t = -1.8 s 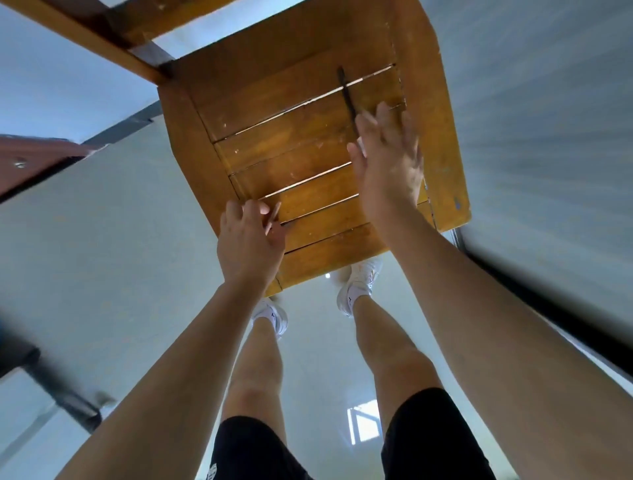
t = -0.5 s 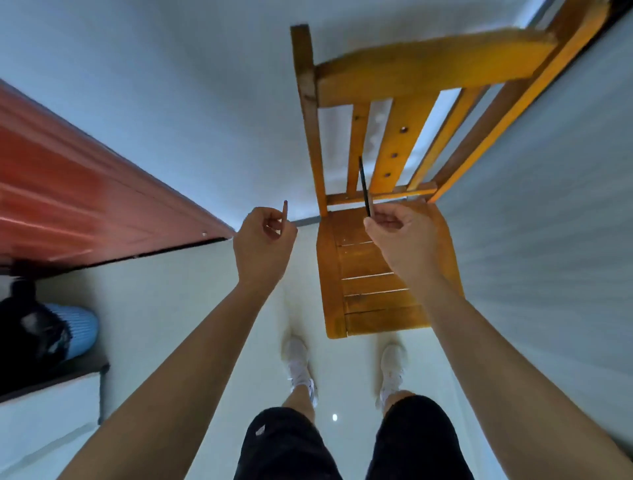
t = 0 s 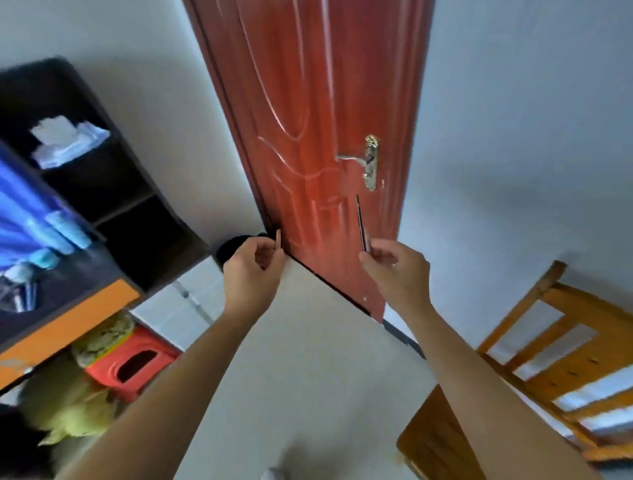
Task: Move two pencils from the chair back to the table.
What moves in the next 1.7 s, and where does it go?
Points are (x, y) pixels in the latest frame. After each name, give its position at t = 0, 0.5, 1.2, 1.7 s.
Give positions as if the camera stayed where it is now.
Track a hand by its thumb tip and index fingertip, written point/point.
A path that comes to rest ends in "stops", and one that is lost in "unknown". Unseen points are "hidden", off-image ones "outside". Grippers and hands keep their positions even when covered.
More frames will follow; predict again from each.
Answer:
short rose-gold makeup pencil: (278, 242) outside outside outside
black and copper makeup pencils: (362, 228) outside outside (11, 260)
left hand: (281, 251)/(279, 251) outside outside outside
right hand: (363, 256)/(362, 247) outside outside (9, 268)/(10, 265)

